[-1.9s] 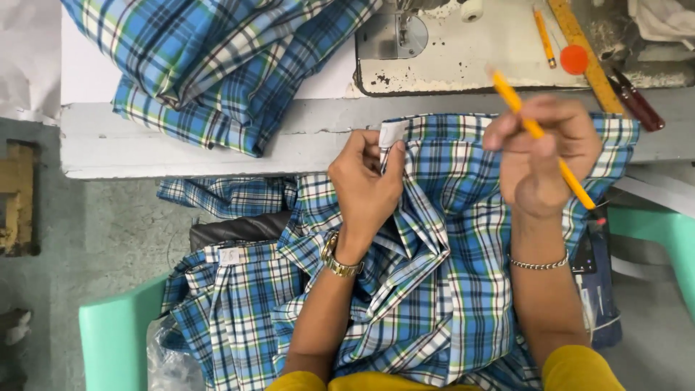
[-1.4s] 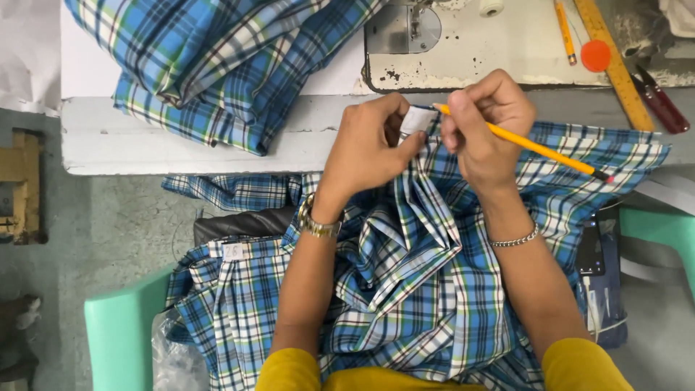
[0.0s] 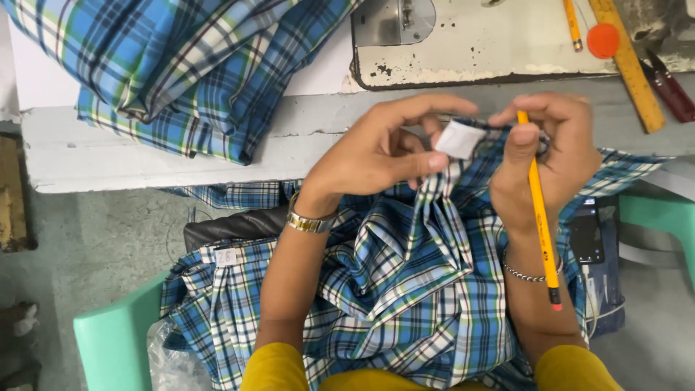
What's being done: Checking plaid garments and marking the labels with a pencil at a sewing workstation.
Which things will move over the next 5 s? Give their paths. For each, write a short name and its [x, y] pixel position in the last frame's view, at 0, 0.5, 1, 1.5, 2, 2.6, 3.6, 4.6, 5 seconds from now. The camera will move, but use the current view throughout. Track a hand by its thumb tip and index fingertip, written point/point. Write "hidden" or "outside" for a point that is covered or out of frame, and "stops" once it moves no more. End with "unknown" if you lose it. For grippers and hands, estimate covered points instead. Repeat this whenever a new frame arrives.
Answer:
long yellow pencil with red eraser: [539, 206] [562, 248] [514, 209] [462, 168] [512, 177] [520, 136] [512, 138] [488, 140] [488, 139]
blue plaid garment with white label: [434, 255] [442, 289] [432, 280] [434, 255] [428, 248] [423, 239] [414, 227] [408, 224] [407, 223]
left hand: [453, 164]/[473, 117] [499, 235]/[503, 180] [420, 187]/[417, 154] [414, 146]/[409, 119] [406, 140]/[398, 111] [397, 138]/[392, 111] [390, 131]/[385, 120] [383, 139]/[382, 120] [381, 135]/[383, 119]
right hand: [526, 132]/[524, 105] [616, 184]/[572, 182] [506, 126]/[502, 124] [433, 91]/[444, 93] [426, 109]/[443, 118] [431, 94]/[453, 136] [419, 98]/[444, 132] [404, 98]/[421, 133] [402, 98]/[416, 134]

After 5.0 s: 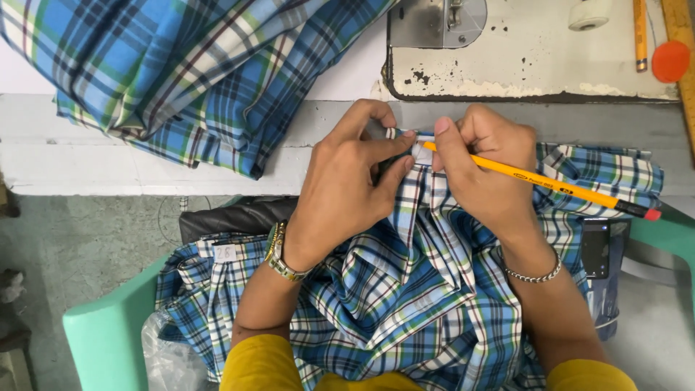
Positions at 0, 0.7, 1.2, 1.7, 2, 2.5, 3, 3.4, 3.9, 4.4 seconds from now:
long yellow pencil with red eraser: [538, 179] [538, 184] [542, 183] [546, 180] [548, 182] [548, 181] [548, 179] [548, 182] [546, 185] [564, 184]
right hand: [441, 118]/[452, 159] [445, 118]/[454, 163] [447, 118]/[455, 165] [449, 120]/[457, 165] [450, 122]/[461, 167] [445, 125]/[461, 171] [442, 128]/[462, 175] [439, 134]/[465, 180] [440, 134]/[465, 178] [446, 135]/[466, 154]

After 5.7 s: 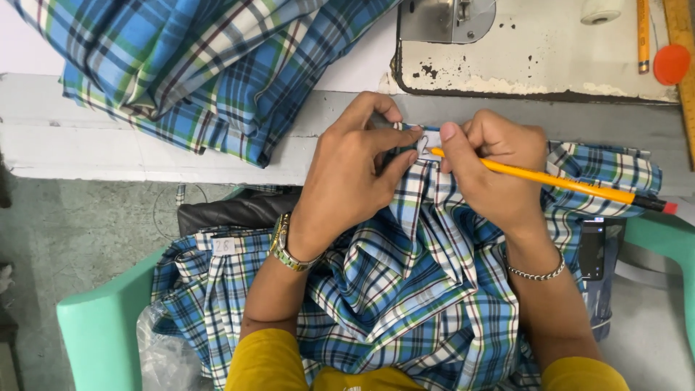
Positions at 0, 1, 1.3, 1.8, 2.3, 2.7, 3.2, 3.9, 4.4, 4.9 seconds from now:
long yellow pencil with red eraser: [551, 179] [576, 183] [570, 180] [563, 179] [560, 175] [572, 175] [574, 172] [562, 174] stops
right hand: [446, 124]/[467, 167] [472, 120]/[483, 160] [469, 114]/[485, 166] [468, 111]/[478, 164] [456, 121]/[470, 168] [467, 121]/[476, 170] [467, 121]/[482, 170] [465, 113]/[478, 162] stops

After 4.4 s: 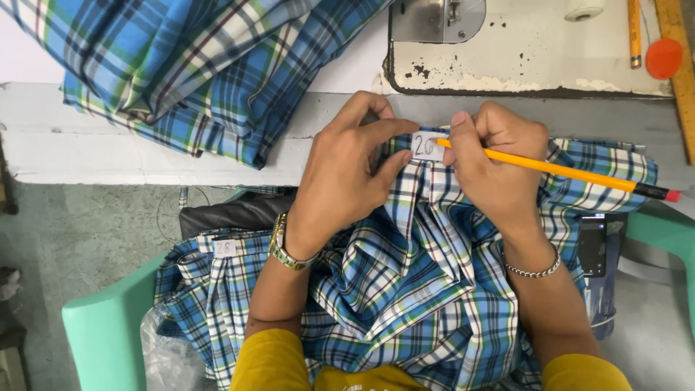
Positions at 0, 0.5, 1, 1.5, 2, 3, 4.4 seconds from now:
long yellow pencil with red eraser: [555, 168] [556, 165] [555, 161] [561, 160] [567, 162] [562, 162] [554, 186]
right hand: [458, 111]/[468, 158] [455, 111]/[469, 158] [450, 115]/[468, 162] [452, 121]/[474, 168] [462, 118]/[476, 167] [455, 120]/[473, 167] [526, 126]/[495, 131]

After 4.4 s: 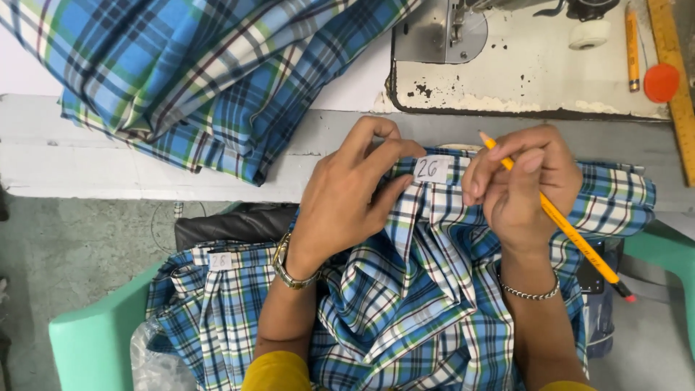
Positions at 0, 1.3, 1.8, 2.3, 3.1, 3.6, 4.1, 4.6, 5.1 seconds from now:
long yellow pencil with red eraser: [556, 215] [571, 293] [641, 267] [611, 186] [617, 196] [624, 209] [630, 208] [626, 211] [624, 209]
blue plaid garment with white label: [434, 272] [475, 286] stops
dark red thread snips: hidden outside outside [650, 222] [631, 198] [618, 194] [622, 196] stops
left hand: [408, 172]/[418, 154] [564, 315]/[619, 274] [658, 290]/[652, 254] [606, 184]/[623, 180] [620, 198]/[613, 202] [632, 211]/[608, 222] stops
right hand: [528, 155]/[496, 157] outside outside [670, 204]/[632, 204] [629, 193]/[601, 211] [621, 193]/[594, 209] [633, 191]/[602, 212] [629, 188]/[603, 215] [631, 188]/[603, 218]

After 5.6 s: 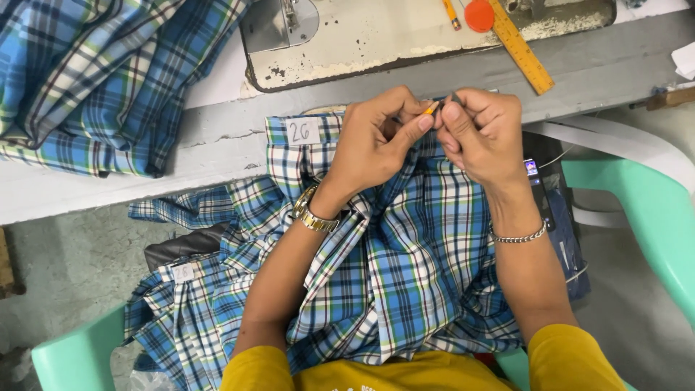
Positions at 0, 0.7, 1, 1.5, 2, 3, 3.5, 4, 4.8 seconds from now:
dark red thread snips: [454, 104] [448, 106] [444, 107] stops
left hand: [433, 110]/[424, 121] [426, 117]/[426, 126] [431, 116]/[420, 126] [434, 118]/[415, 136] [433, 116]/[412, 136] [430, 116]/[413, 131] [429, 118]/[422, 126] [431, 121]/[419, 129] [428, 124]/[424, 127]
right hand: [448, 96]/[440, 126] [440, 102]/[437, 130] [437, 108]/[436, 137] [438, 108]/[434, 138] [438, 107]/[437, 138] [435, 106]/[434, 137] [432, 110]/[435, 141] [433, 109]/[435, 142] [438, 110]/[434, 140]

